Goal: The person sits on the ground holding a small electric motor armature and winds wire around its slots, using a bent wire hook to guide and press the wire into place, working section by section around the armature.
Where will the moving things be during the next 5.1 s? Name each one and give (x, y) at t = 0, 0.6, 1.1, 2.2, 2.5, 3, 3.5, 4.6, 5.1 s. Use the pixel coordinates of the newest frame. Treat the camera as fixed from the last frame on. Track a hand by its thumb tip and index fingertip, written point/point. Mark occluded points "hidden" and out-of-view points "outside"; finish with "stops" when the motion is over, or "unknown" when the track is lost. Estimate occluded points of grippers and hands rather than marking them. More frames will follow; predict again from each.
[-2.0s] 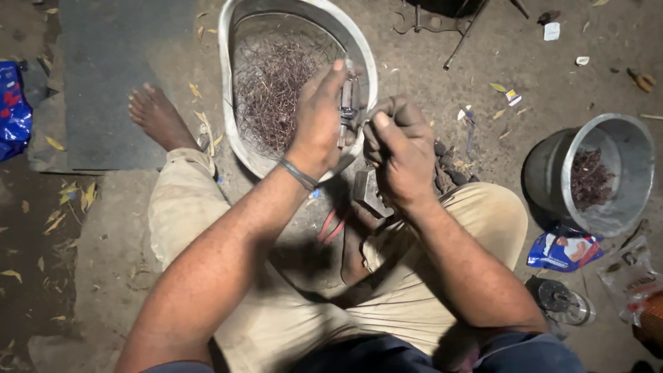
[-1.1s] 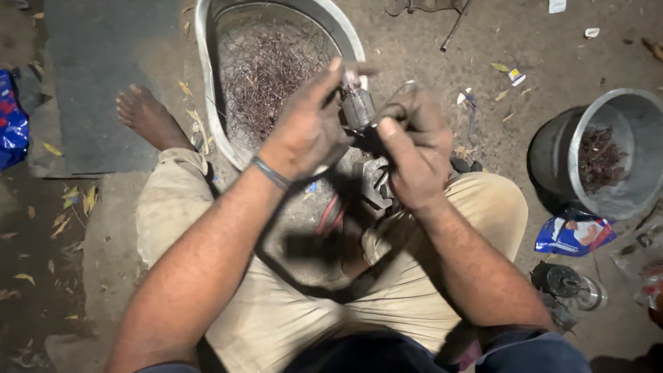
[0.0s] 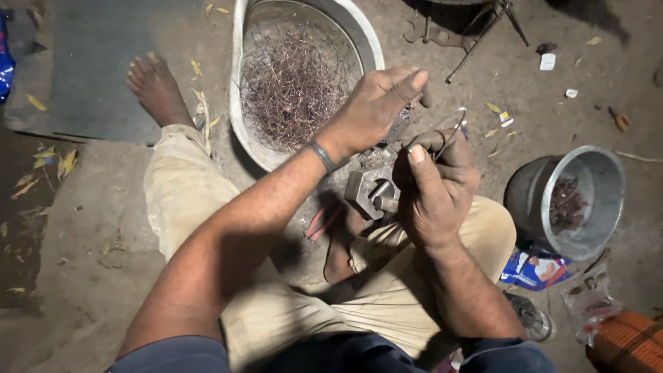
small electric motor armature: (398, 124) (336, 75) (376, 98) (377, 122) (380, 113) (388, 116) (385, 121) (377, 143) (377, 129)
bent wire hook: (450, 135) (351, 211) (486, 117) (436, 170) (431, 166) (448, 147) (443, 154) (419, 153) (432, 150)
left hand: (420, 81)/(418, 102) (336, 26)/(342, 41) (392, 125)/(396, 69) (393, 139)/(397, 97) (398, 127)/(397, 88) (392, 134)/(395, 98) (394, 145)/(391, 101) (382, 154)/(391, 129) (384, 150)/(385, 111)
right hand: (419, 153)/(418, 153) (355, 189)/(351, 185) (448, 124)/(436, 118) (400, 139)/(408, 138) (399, 132)/(406, 132) (417, 131)/(428, 132) (411, 137)/(423, 140) (388, 148)/(401, 147) (400, 144)/(413, 142)

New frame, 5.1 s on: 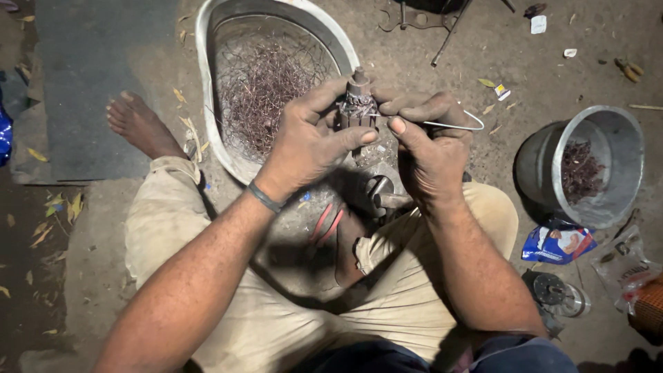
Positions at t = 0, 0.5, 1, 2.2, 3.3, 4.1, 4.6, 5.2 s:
small electric motor armature: (357, 109) (356, 109) (348, 109) (346, 115) (350, 112) (348, 110) (350, 114) (340, 113)
bent wire hook: (440, 124) (445, 129) (436, 130) (425, 118) (415, 118) (415, 122) (414, 136) (406, 130)
left hand: (372, 137)/(365, 81) (373, 140)/(363, 77) (367, 140)/(364, 85) (364, 146)/(358, 90) (349, 136)/(344, 94) (354, 131)/(347, 86) (351, 127)/(350, 92) (347, 132)/(342, 89)
right hand: (393, 125)/(411, 118) (395, 124)/(411, 120) (389, 123)/(406, 121) (387, 119)/(397, 112) (367, 121)/(375, 112) (372, 126)/(372, 109) (366, 122)/(371, 122) (369, 123)/(371, 112)

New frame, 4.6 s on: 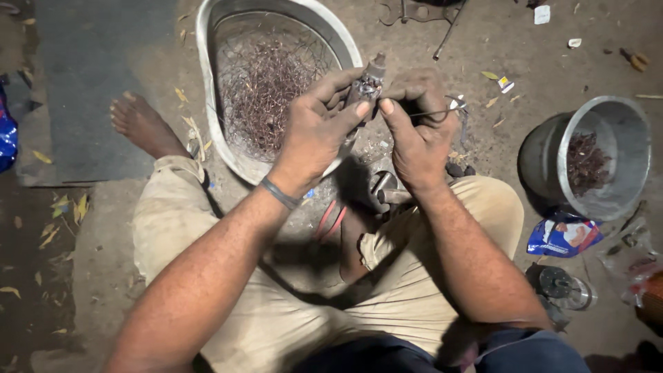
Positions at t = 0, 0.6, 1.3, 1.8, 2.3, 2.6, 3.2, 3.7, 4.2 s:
small electric motor armature: (365, 93) (354, 93) (346, 119) (339, 123) (348, 121) (348, 118) (341, 118) (347, 136) (334, 114)
bent wire hook: (432, 112) (421, 108) (468, 111) (439, 141) (431, 136) (431, 133) (429, 155) (418, 144) (429, 133)
left hand: (366, 106)/(365, 71) (362, 112)/(356, 68) (364, 141)/(355, 103) (358, 144)/(361, 94) (365, 142)/(363, 99) (369, 143)/(359, 95) (362, 140)/(348, 92) (362, 158)/(357, 101) (338, 115)/(338, 87)
right hand: (383, 99)/(388, 99) (384, 102)/(385, 91) (465, 105)/(404, 115) (388, 134)/(385, 128) (382, 126)/(387, 120) (384, 124)/(390, 118) (385, 124)/(391, 120) (367, 135)/(372, 127) (383, 128)/(390, 130)

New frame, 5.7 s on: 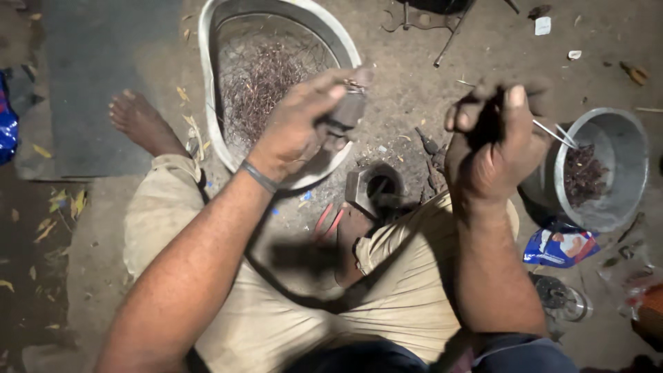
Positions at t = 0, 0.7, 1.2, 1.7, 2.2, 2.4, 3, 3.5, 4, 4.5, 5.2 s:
small electric motor armature: (347, 107) (330, 93) (336, 71) (354, 116) (341, 109) (328, 94) (334, 92) (348, 108) (359, 110) (369, 112) (327, 72)
bent wire hook: (549, 131) (429, 167) (426, 200) (433, 145) (469, 120) (429, 149) (451, 133) (447, 159) (458, 140) (440, 140) (445, 151)
left hand: (340, 89)/(365, 73) (310, 76)/(335, 73) (349, 80)/(335, 45) (362, 100)/(375, 81) (332, 80)/(362, 82) (308, 64)/(333, 61) (318, 58)/(348, 75) (336, 73)/(359, 101) (350, 72)/(376, 91) (374, 76)/(370, 97) (308, 58)/(329, 53)
right hand: (523, 95)/(503, 84) (372, 130)/(372, 122) (366, 158)/(369, 148) (379, 117)/(387, 96) (428, 84)/(411, 81) (384, 105)/(375, 98) (406, 105)/(401, 83) (415, 106)/(389, 126) (423, 102)/(399, 132) (412, 104)/(394, 131) (415, 112)/(396, 144)

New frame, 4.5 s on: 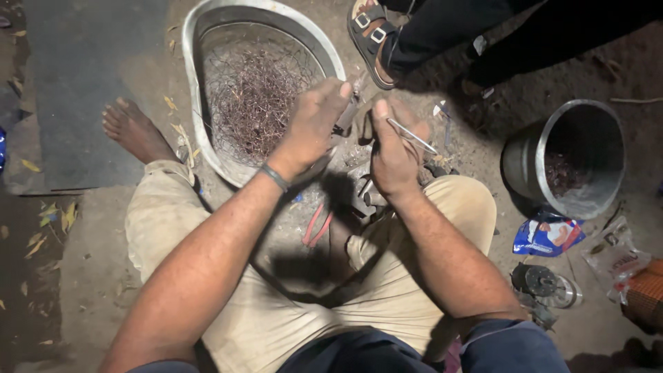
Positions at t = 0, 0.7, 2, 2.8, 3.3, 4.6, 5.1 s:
small electric motor armature: (347, 112) (306, 77) (293, 101) (283, 76) (319, 98) (299, 91) (291, 88)
bent wire hook: (411, 135) (414, 144) (385, 139) (356, 177) (351, 157) (355, 149) (346, 170)
left hand: (349, 79)/(347, 98) (288, 64)/(308, 59) (274, 77)/(309, 85) (285, 68)/(281, 56) (326, 85)/(318, 70) (283, 65)/(306, 77) (273, 66)/(290, 65)
right hand: (383, 103)/(370, 128) (385, 110)/(371, 140) (367, 95)/(361, 89) (326, 133)/(328, 127) (321, 138)/(327, 99) (329, 111)/(331, 99) (319, 129)/(319, 123)

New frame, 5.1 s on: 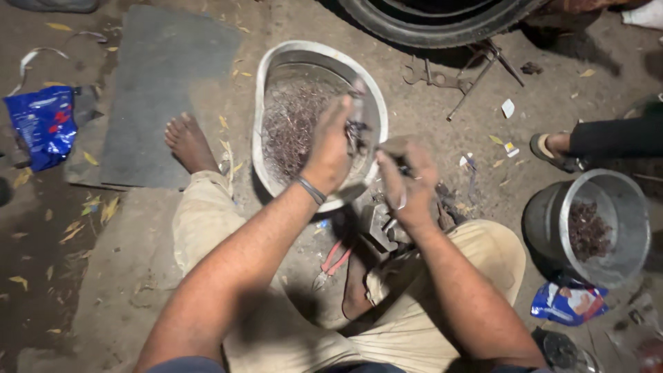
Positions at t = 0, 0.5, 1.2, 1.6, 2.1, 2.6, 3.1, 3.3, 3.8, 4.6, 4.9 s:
small electric motor armature: (355, 119) (363, 106) (357, 108) (376, 228) hidden hidden hidden hidden hidden hidden hidden
bent wire hook: (398, 195) (417, 209) (448, 175) (466, 165) (432, 160) (372, 189) (407, 271) (379, 273) (386, 251) (397, 220) (372, 218)
left hand: (345, 99)/(357, 100) (376, 110)/(365, 89) (380, 116)/(368, 87) (375, 241)/(375, 224) (374, 202)/(368, 194) (322, 205)/(320, 198) (344, 258)/(347, 247) (239, 273)/(260, 269) (363, 289)/(372, 271) (355, 227)/(363, 232) (338, 209)/(343, 206)
right hand: (379, 156)/(380, 151) (402, 158)/(404, 157) (429, 140)/(427, 144) (445, 129)/(442, 133) (401, 138)/(401, 144) (338, 176)/(335, 181) (383, 250)/(364, 241) (345, 260)/(334, 252) (365, 225)/(360, 218) (364, 204)/(368, 214) (351, 206)/(344, 208)

